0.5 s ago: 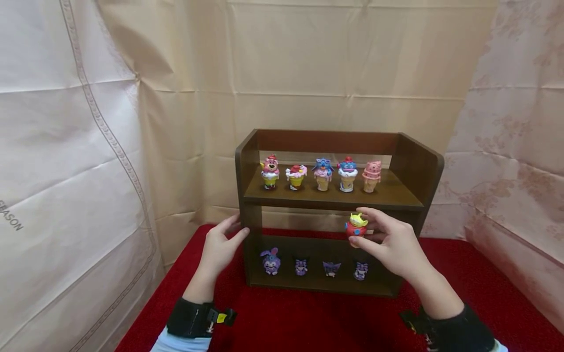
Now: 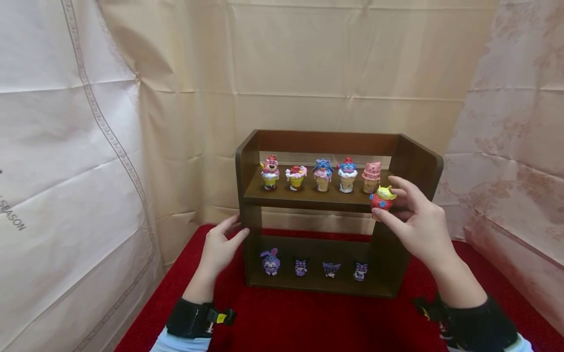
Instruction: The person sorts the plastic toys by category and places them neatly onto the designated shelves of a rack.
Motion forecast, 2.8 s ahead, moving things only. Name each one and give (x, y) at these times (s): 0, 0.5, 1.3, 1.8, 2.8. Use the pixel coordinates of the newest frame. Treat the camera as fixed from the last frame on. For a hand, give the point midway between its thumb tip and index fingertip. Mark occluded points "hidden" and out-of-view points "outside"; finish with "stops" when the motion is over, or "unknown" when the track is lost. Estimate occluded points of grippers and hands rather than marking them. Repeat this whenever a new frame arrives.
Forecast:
green alien ice cream toy with red top: (382, 199) (396, 183) (395, 179) (394, 180) hidden
right hand: (382, 198) (394, 181) (395, 177) (396, 175) unknown

